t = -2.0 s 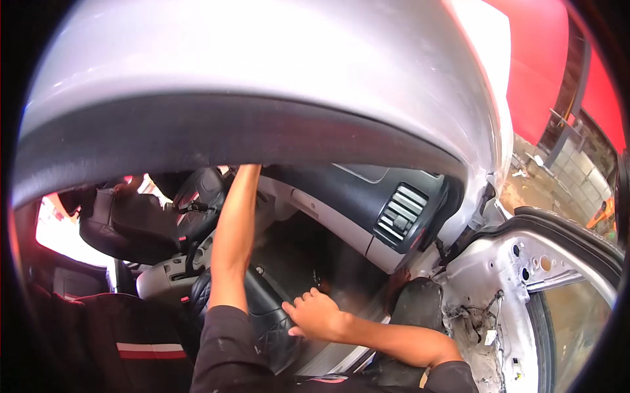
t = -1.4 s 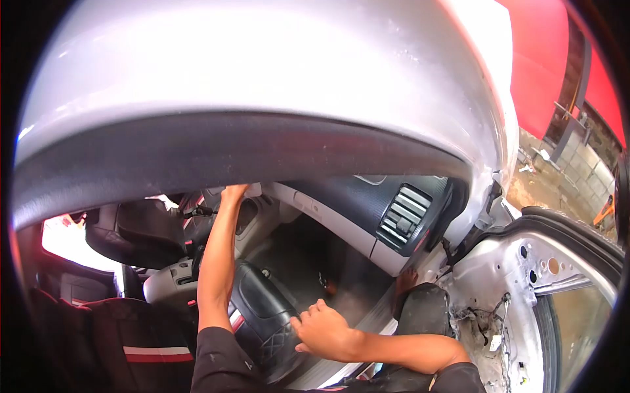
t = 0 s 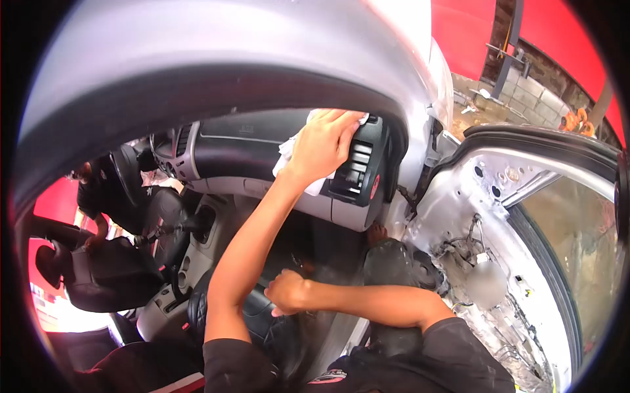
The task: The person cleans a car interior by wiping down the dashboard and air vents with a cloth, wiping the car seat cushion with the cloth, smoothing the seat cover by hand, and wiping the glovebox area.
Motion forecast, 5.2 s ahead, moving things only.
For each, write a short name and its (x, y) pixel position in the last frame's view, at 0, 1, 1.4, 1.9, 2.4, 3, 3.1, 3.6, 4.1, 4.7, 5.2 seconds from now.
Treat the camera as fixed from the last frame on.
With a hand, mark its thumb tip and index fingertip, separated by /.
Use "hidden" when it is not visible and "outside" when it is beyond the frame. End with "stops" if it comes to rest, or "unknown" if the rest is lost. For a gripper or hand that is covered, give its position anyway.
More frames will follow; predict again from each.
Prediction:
white cleaning cloth: (298, 155) (288, 215) (219, 280) (120, 369) hidden hidden hidden hidden hidden (378, 107) (391, 181)
left hand: (351, 119)/(355, 115) (267, 181)/(276, 168) (217, 273)/(226, 251) (225, 331)/(220, 325) (249, 356)/(239, 355) unknown
right hand: (276, 318)/(278, 298) (273, 305)/(274, 285) (228, 320)/(219, 291) unknown

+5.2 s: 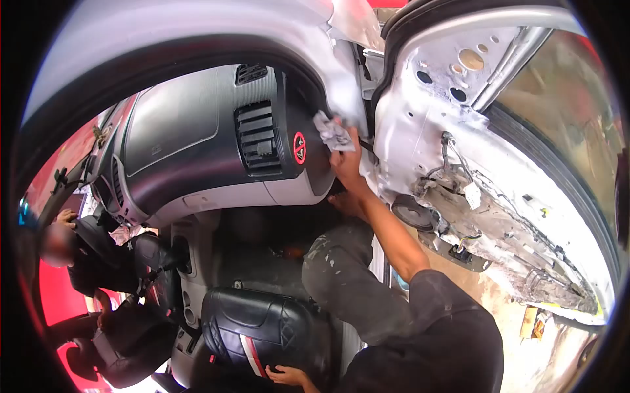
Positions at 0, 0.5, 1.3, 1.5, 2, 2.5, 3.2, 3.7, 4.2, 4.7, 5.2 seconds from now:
white cleaning cloth: (333, 133) (335, 144) (326, 137) (304, 109) (326, 132) (313, 129) (340, 146) (344, 159) (351, 178) (256, 122) (268, 301)
right hand: (325, 136)/(329, 117) (337, 154)/(334, 137) (323, 148)/(320, 133) (308, 123)/(312, 118) (325, 142)/(325, 139) (313, 134)/(313, 126) (337, 152)/(340, 142) (343, 160)/(341, 147) (349, 177)/(350, 174) (268, 136)/(255, 106) (241, 288)/(245, 268)

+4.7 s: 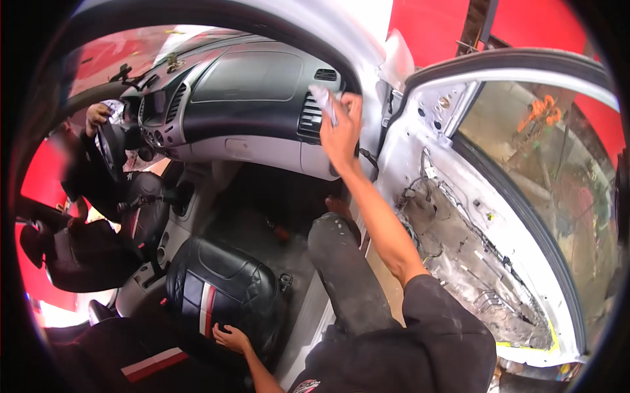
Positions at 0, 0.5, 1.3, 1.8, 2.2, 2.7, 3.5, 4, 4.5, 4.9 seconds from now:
white cleaning cloth: (323, 101) (278, 213) (218, 270) (210, 255) (218, 262) (219, 255) (233, 259) (245, 269) (256, 265) (243, 254)
left hand: (225, 327)/(216, 325) (222, 324)/(217, 322) (213, 258)/(187, 242) (217, 260)/(184, 243) (220, 265)/(190, 243) (226, 262)/(196, 239) (227, 264)/(222, 252) (237, 269)/(232, 253) (239, 264)/(237, 249) (230, 246)/(225, 243)
right hand: (325, 113)/(327, 92) (266, 193)/(273, 184) (208, 256)/(199, 248) (214, 253)/(199, 251) (220, 251)/(204, 255) (222, 246)/(207, 250) (219, 254)/(215, 251) (219, 266)/(222, 259) (207, 230)/(227, 230) (210, 226)/(215, 226)

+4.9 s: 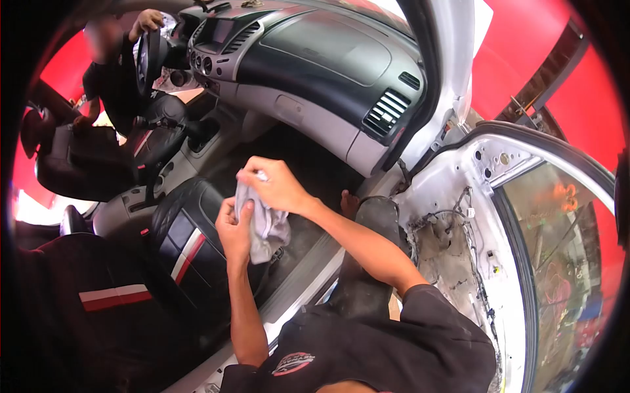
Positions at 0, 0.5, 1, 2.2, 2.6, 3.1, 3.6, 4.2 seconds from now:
white cleaning cloth: (262, 218) (276, 200) (250, 134) (328, 24) stops
left hand: (249, 205)/(244, 200) (245, 223)/(260, 205) (241, 125)/(241, 113) outside outside (340, 17)/(350, 6) (311, 41)/(318, 32) (277, 57)/(293, 44)
right hand: (241, 177)/(245, 179) (248, 237)/(242, 226) (267, 196)/(257, 191) (392, 88)/(389, 92) stops

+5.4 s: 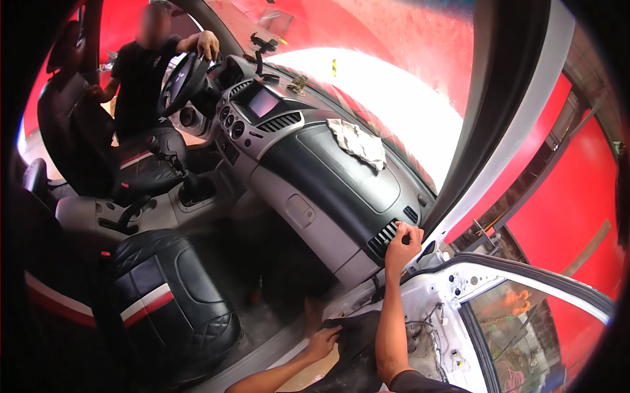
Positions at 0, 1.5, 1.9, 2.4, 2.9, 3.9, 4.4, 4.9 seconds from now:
white cleaning cloth: (358, 143) (358, 143) (358, 143) (358, 143) (358, 143) (349, 136) (253, 286) (148, 316)
left hand: (339, 336)/(339, 326) (129, 303)/(133, 310) (126, 300)/(129, 309) (127, 301)/(129, 303) (126, 300)/(130, 308) (127, 300)/(129, 307) (126, 299)/(129, 307) (135, 316)/(144, 305)
right hand: (403, 224)/(399, 227) (402, 224)/(399, 228) (402, 224)/(399, 225) (406, 223)/(402, 225) (406, 226)/(405, 218) (348, 143)/(355, 128) (254, 253)/(257, 248) (149, 320)/(145, 310)

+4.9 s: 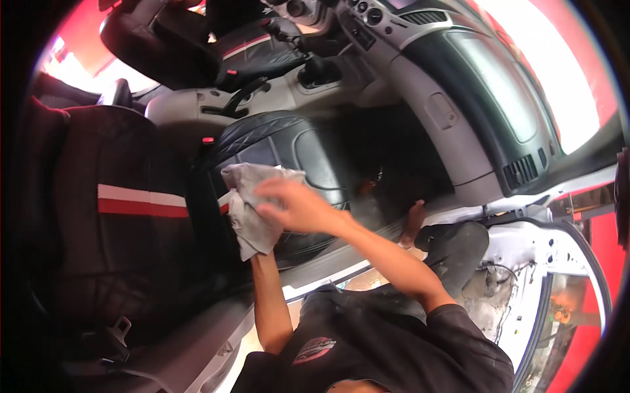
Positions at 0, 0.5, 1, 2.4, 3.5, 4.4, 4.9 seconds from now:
white cleaning cloth: (256, 201) (275, 150) (275, 122) (270, 121) (208, 166) (272, 119) (270, 179)
left hand: (239, 202)/(252, 190) (283, 156)/(274, 138) (279, 123)/(281, 107) (271, 117)/(266, 110) (210, 160)/(196, 161) (280, 115)/(274, 108) (263, 186)/(258, 166)
right hand: (262, 208)/(259, 196) (315, 150)/(326, 139) stops

